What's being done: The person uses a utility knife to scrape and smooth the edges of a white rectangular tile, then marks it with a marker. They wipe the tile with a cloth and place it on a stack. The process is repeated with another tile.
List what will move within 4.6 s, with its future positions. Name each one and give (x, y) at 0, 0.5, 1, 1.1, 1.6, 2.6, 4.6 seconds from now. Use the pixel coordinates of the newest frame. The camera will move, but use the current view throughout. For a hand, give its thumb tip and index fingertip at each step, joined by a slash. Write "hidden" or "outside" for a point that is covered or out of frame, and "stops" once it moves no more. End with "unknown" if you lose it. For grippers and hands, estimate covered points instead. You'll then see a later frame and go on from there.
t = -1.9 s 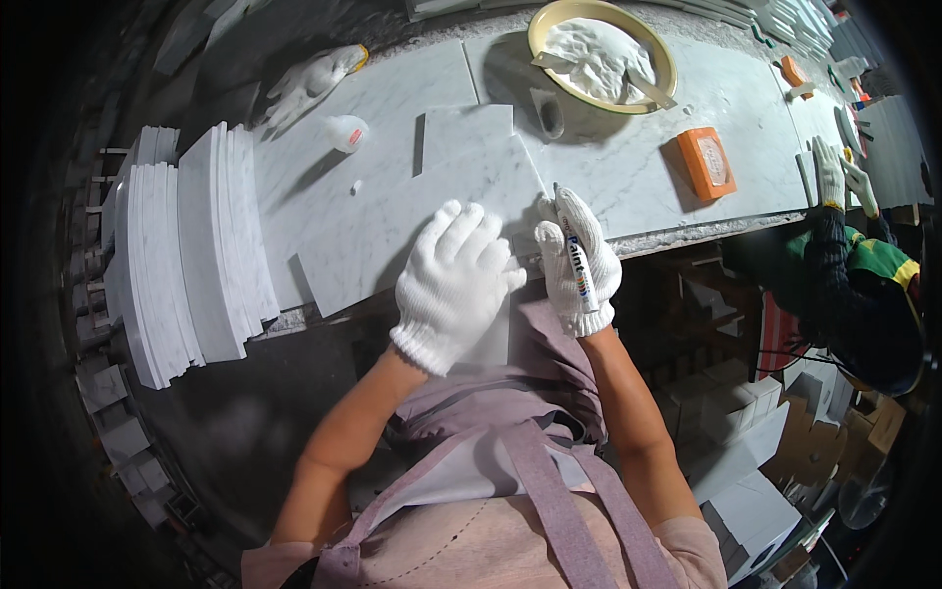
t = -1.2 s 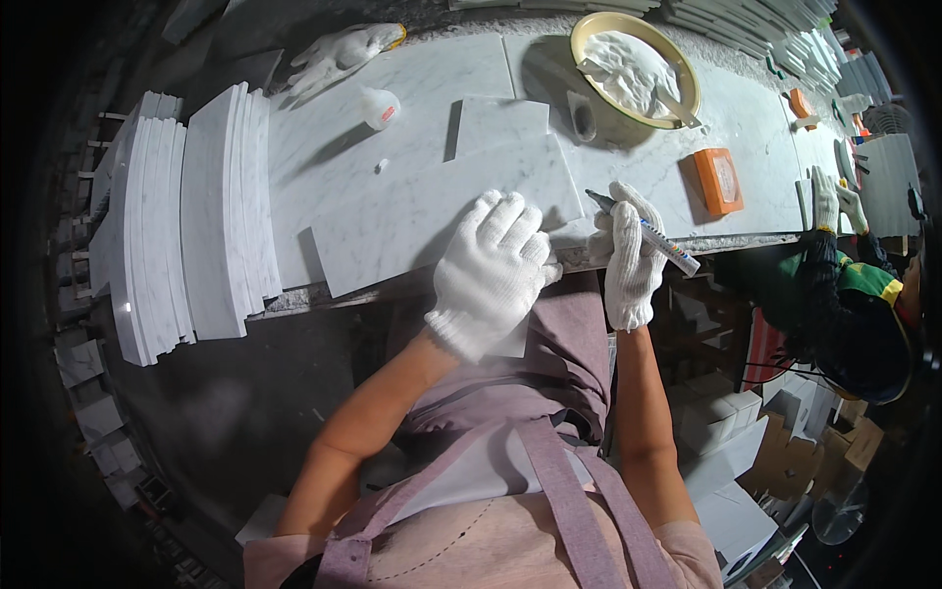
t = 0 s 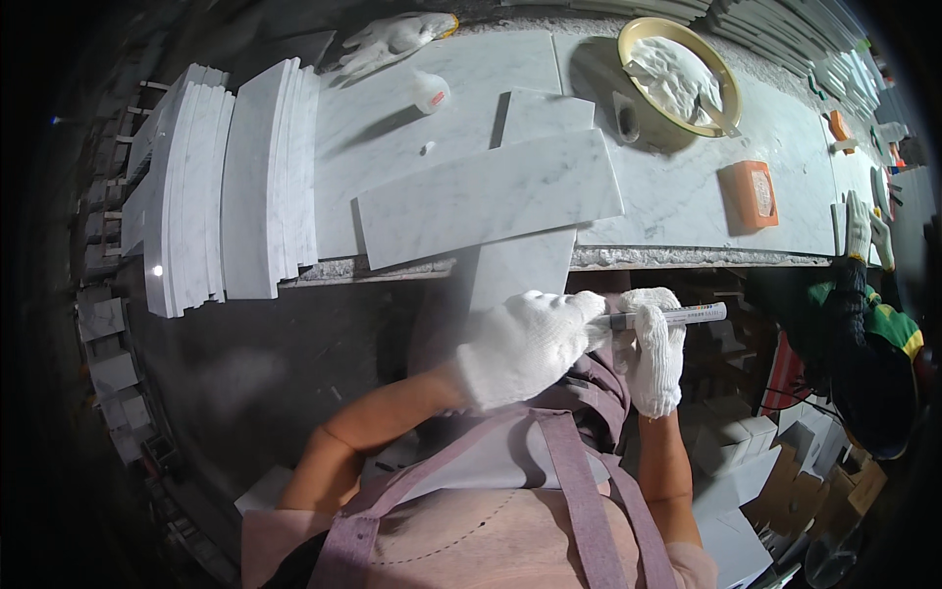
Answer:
paint marker pen: (659, 317) (672, 306) (681, 159) (694, 170) stops
white rectangular marble tile: (492, 196) (492, 196) (490, 194) (491, 190) (510, 192) (466, 207) (533, 164)
white rectangular marble tile: (527, 253) (527, 253) (527, 253) (527, 253) (527, 253) (539, 235) (629, 312)
left hand: (595, 339)/(592, 310) (600, 321)/(609, 280) (451, 246)/(432, 204) (451, 246)/(433, 200) (487, 230)/(470, 146) (438, 205)/(430, 214) unknown
right hand: (645, 299)/(630, 301) (651, 278)/(632, 283) (674, 185)/(693, 159) (678, 188)/(691, 159) (607, 258)/(610, 236) (539, 299)/(538, 308) (632, 333)/(625, 313)

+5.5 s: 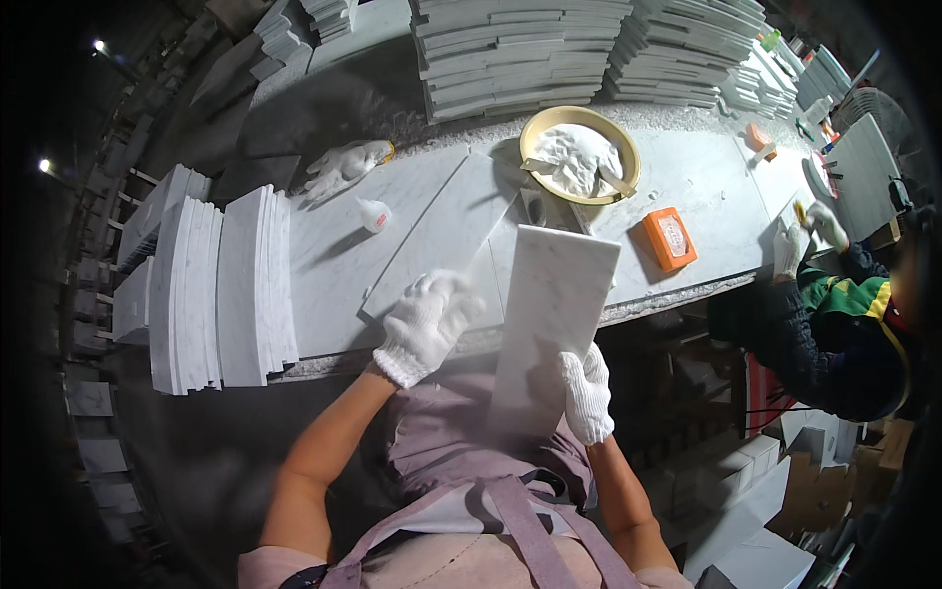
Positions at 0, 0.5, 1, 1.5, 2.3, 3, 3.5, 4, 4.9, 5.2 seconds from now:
white rectangular marble tile: (549, 327) (512, 293) (498, 311) (500, 310) (513, 311) stops
metal knife blade: (617, 183) (617, 183) (612, 179) (597, 177) (573, 184) (567, 226) (542, 231) (541, 231) (540, 232) (545, 221)
left hand: (470, 312)/(469, 289) (490, 287)/(493, 289) (478, 306)/(458, 326) (484, 321)/(466, 314) (498, 311)/(495, 295) (503, 307)/(502, 292) stops
right hand: (560, 353)/(556, 338) (603, 307)/(599, 296) (622, 192)/(630, 183) (624, 190)/(620, 184) (594, 188)/(592, 187) (604, 225)/(600, 220) (579, 229)/(575, 218) (577, 229)/(574, 218) (578, 233)/(574, 217) (586, 221)/(580, 211)

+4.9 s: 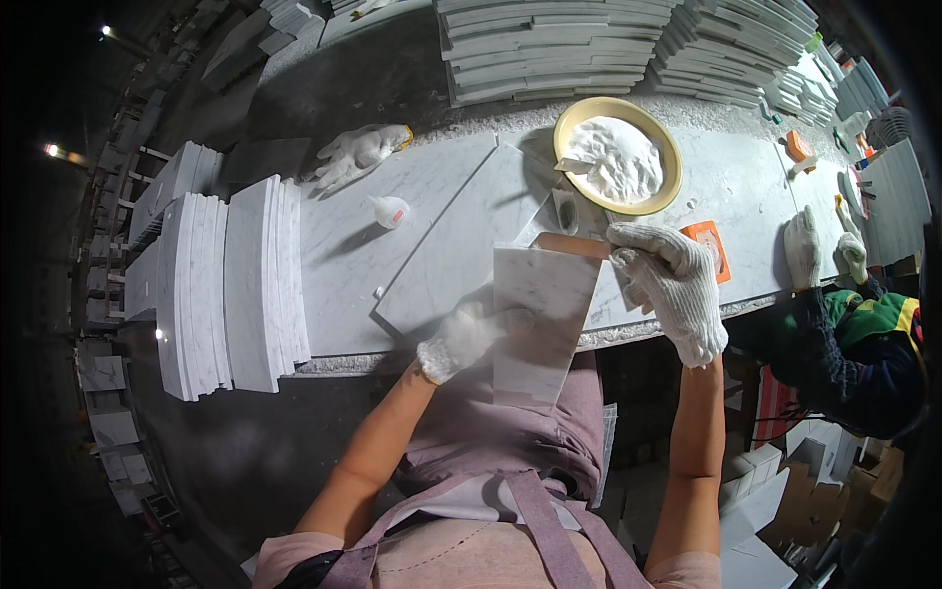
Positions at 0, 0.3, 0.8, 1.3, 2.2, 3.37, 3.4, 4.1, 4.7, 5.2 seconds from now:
metal knife blade: (573, 244) (578, 232) (552, 246) (538, 251) (643, 179) hidden hidden (648, 188) stops
small plastic glue bottle: (390, 212) (390, 212) (390, 212) (390, 212) (390, 212) (381, 174) (382, 163) (655, 298) (612, 269) (606, 265)
left hand: (520, 320)/(531, 303) (524, 321)/(532, 303) (521, 326)/(522, 300) (523, 329)/(527, 301) (537, 321)/(542, 301) (551, 325)/(563, 307) (550, 325)/(562, 306) (536, 314)/(545, 292) (534, 309)/(542, 275) (535, 311)/(545, 266)
right hand: (615, 253)/(611, 232) (625, 241)/(618, 225) (603, 222)/(592, 225) (576, 234)/(580, 242) (659, 185)/(663, 162) (387, 180)/(402, 168) (391, 173)/(405, 155) (661, 313)/(661, 263) (624, 263)/(612, 234) (613, 256)/(608, 232)

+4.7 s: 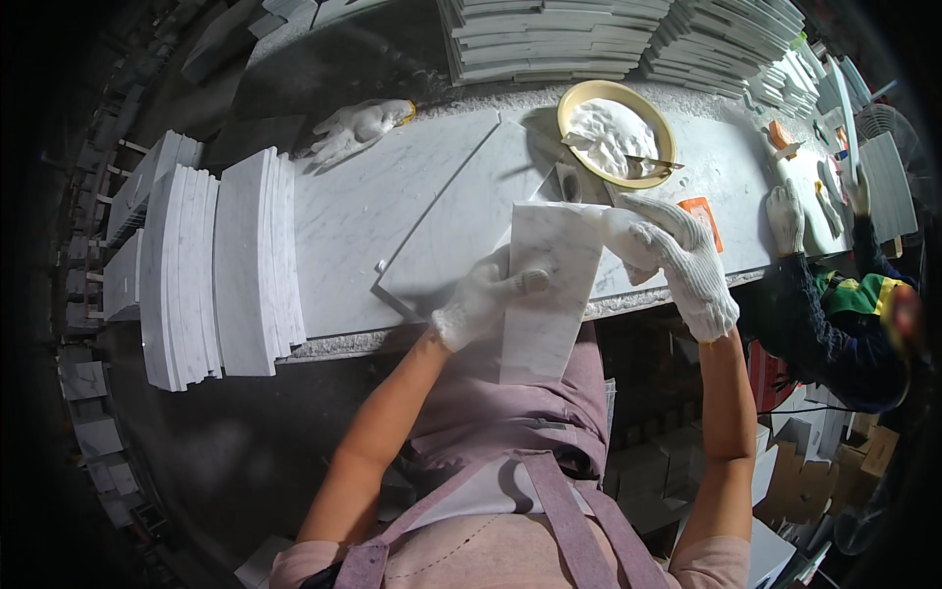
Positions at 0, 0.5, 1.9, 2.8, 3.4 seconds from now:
right hand: (635, 226)/(620, 203) (625, 220)/(616, 201) (622, 218)/(612, 201) (622, 210)/(611, 195) (621, 208)/(610, 194)

